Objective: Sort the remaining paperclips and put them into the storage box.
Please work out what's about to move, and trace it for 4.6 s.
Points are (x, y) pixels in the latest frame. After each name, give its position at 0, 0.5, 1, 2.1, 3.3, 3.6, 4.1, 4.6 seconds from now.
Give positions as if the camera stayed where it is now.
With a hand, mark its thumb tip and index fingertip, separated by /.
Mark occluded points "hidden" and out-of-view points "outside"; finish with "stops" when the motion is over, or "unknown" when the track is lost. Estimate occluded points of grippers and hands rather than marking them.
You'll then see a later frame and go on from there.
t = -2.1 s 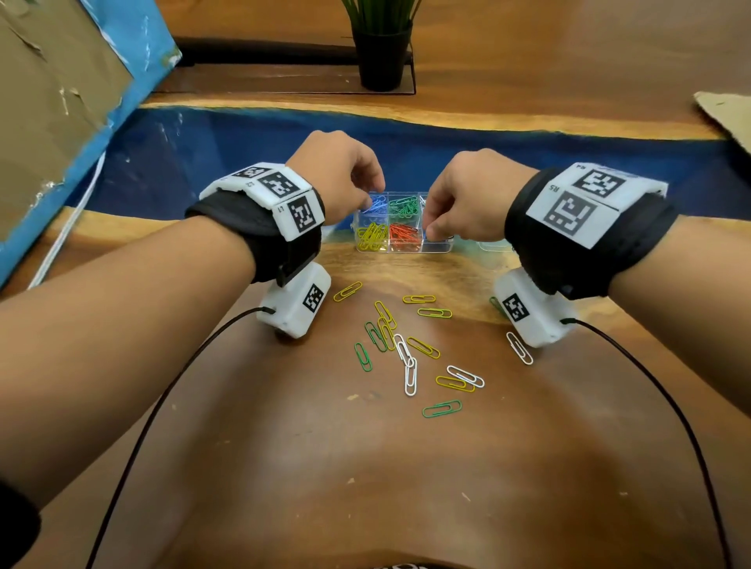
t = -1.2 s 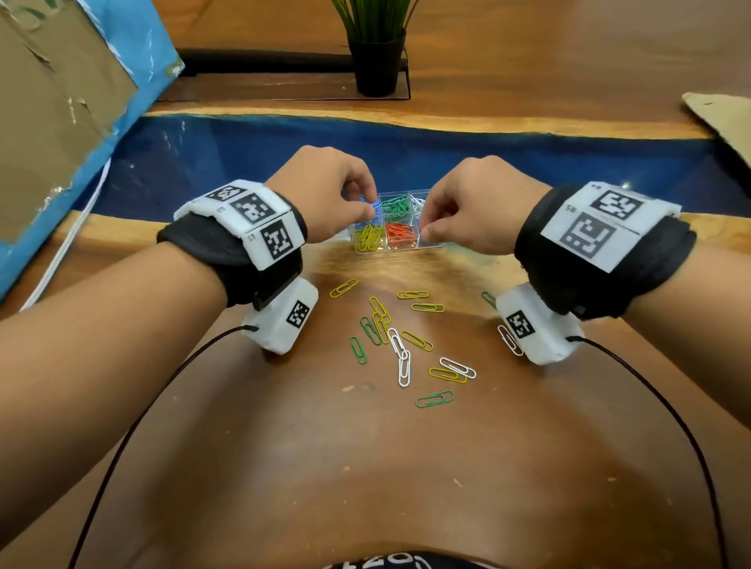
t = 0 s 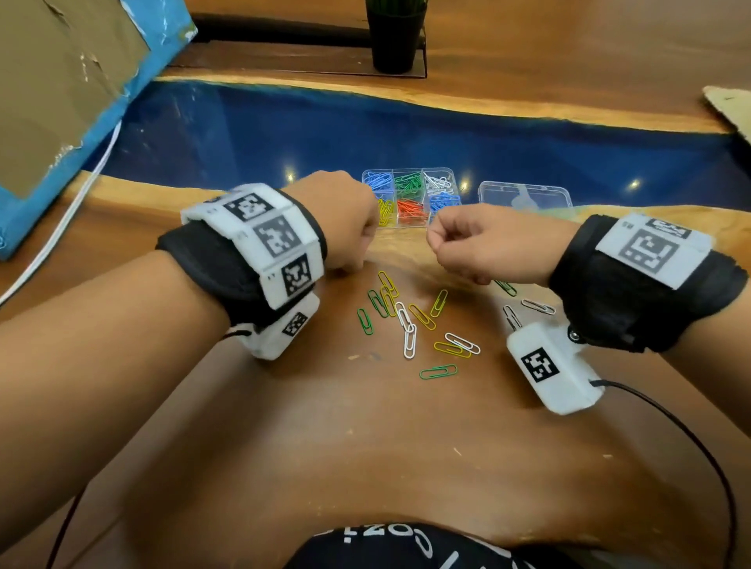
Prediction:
yellow paperclip: (365, 252) (372, 248) hidden (377, 224) hidden hidden hidden hidden
yellow paperclip: (422, 316) (422, 316) (422, 316) (475, 285) (424, 182) (396, 183) hidden hidden
yellow paperclip: (452, 350) (452, 350) (452, 350) (452, 350) (424, 182) (396, 183) hidden hidden
left hand: (353, 251)/(357, 253) (375, 236)/(386, 244) (396, 259)/(392, 248) (373, 222)/(391, 199) (386, 275)/(373, 266) (371, 258)/(356, 250) (341, 206)/(368, 212) (390, 188)/(408, 200)
right hand: (437, 258)/(438, 261) (445, 316)/(452, 314) (455, 270)/(447, 249) (434, 243)/(452, 269) (404, 173)/(380, 178) (372, 167)/(373, 163) (383, 150)/(390, 155) (482, 192)/(474, 206)

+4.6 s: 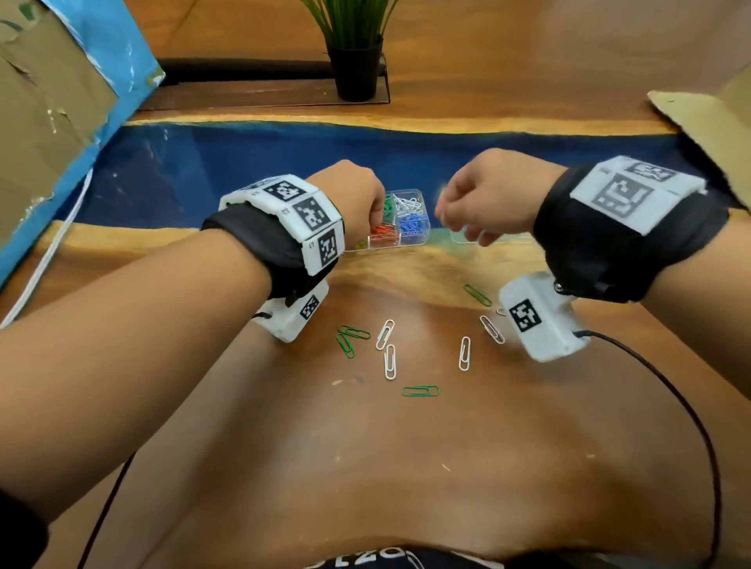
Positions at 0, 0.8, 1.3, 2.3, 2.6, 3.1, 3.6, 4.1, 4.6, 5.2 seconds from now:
green paperclip: (353, 332) (353, 332) (362, 343) hidden hidden hidden hidden (300, 281) hidden hidden
green paperclip: (346, 345) (346, 345) (348, 347) (352, 351) (352, 351) (335, 327) (317, 304) (300, 281) hidden hidden
green paperclip: (420, 391) (420, 391) (420, 391) (414, 398) (392, 323) (383, 294) (383, 294) (376, 290) hidden hidden
green paperclip: (478, 294) (469, 285) hidden hidden hidden (460, 289) (403, 296) hidden hidden hidden
left hand: (360, 213)/(378, 222) (374, 314)/(368, 305) (364, 331)/(359, 335) (355, 352)/(354, 337) (348, 348)/(345, 349) (344, 346)/(356, 338) (346, 281)/(348, 298) (312, 265)/(336, 256) (318, 208)/(358, 196) (375, 191)/(387, 161)
right hand: (446, 210)/(441, 223) (468, 291)/(463, 284) (455, 298)/(438, 299) (409, 400)/(420, 400) (414, 303)/(427, 316) (432, 271)/(419, 254) (404, 277)/(372, 266) (370, 295)/(352, 274) (381, 251)/(372, 252) (395, 190)/(392, 186)

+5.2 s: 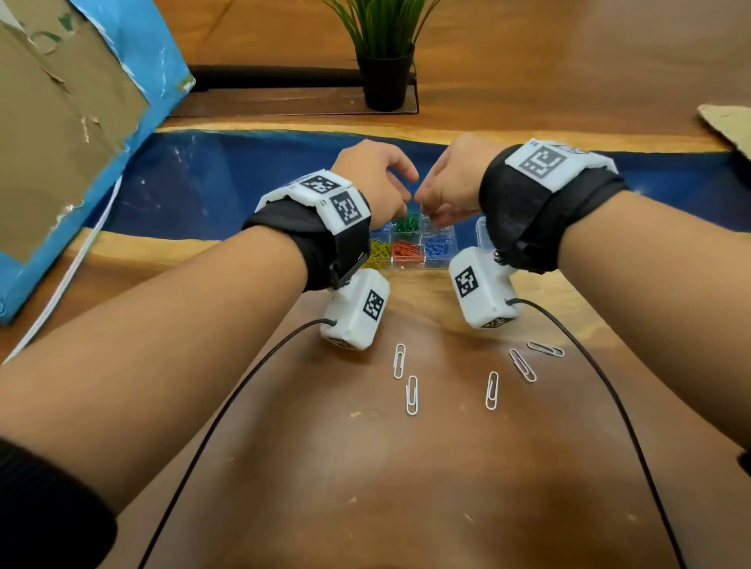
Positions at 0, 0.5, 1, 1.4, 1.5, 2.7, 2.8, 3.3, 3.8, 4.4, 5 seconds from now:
white paperclip: (399, 360) (399, 360) (399, 360) (399, 360) (399, 360) (437, 354) (445, 339) hidden hidden (421, 326) (420, 255)
white paperclip: (412, 395) (412, 395) (412, 395) (412, 395) (412, 395) (412, 395) (412, 395) (424, 385) (422, 360) (420, 325) (419, 255)
white paperclip: (492, 391) (492, 391) (492, 391) (492, 391) (492, 391) (492, 391) (492, 391) (492, 391) (492, 391) (490, 374) (482, 281)
white paperclip: (522, 365) (522, 365) (522, 365) (522, 365) (522, 365) (522, 365) (522, 365) (519, 363) (529, 349) hidden hidden
left hand: (402, 209)/(416, 179) (386, 206)/(410, 187) (374, 227)/(412, 201) (403, 333)/(418, 328) (400, 344)/(422, 338) (425, 362)/(453, 344) (426, 345)/(462, 345) (439, 398)/(414, 378) (421, 382)/(399, 378) (424, 311)/(442, 319) (399, 262)/(428, 249)
right hand: (423, 208)/(419, 204) (441, 202)/(402, 211) (466, 214)/(428, 221) (535, 347)/(524, 342) (536, 354)/(523, 348) (538, 342)/(517, 351) (528, 335)/(519, 352) (510, 370)/(500, 346) (514, 356)/(517, 377) (490, 371)/(490, 363) (484, 307)/(496, 316)

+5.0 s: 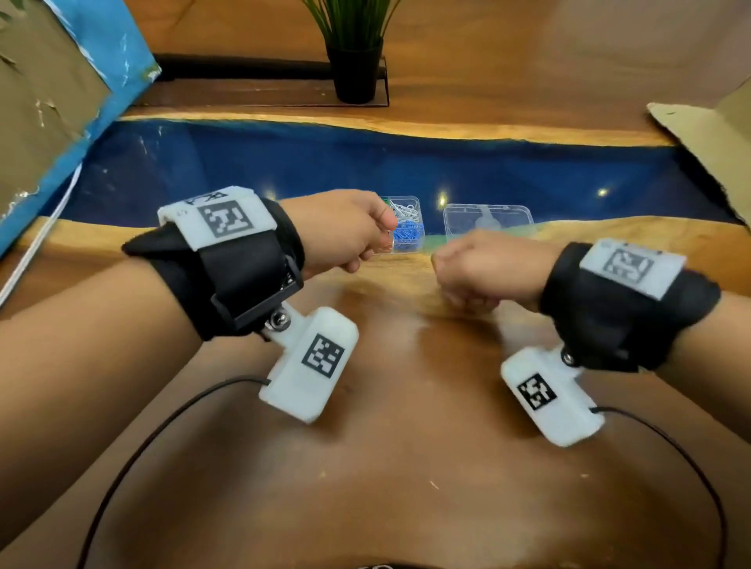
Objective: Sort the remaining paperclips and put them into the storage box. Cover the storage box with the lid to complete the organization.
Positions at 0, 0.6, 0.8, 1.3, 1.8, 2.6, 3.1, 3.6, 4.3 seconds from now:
clear plastic lid: (488, 219) (488, 219) (488, 219) (488, 219) (488, 219) (459, 200) (358, 216) (361, 219) (365, 219)
white paperclip: (387, 237) (387, 187) hidden hidden hidden hidden hidden hidden hidden
white paperclip: (386, 238) (387, 188) hidden hidden hidden hidden hidden hidden hidden
white paperclip: (447, 264) (440, 188) (432, 191) hidden hidden hidden hidden hidden hidden
left hand: (367, 245)/(394, 230) (418, 146)/(421, 166) (426, 144)/(423, 171) (392, 166)/(405, 160) (364, 259)/(364, 181) (337, 258)/(325, 207) (338, 256)/(327, 206) (352, 254)/(337, 192) (352, 250)/(340, 193)
right hand: (449, 286)/(459, 292) (425, 175)/(415, 183) (418, 165)/(415, 175) (412, 179)/(396, 184) (394, 199)/(395, 205) (468, 236)/(461, 186) (374, 245)/(364, 191) (380, 244)/(375, 188) (390, 246)/(388, 191)

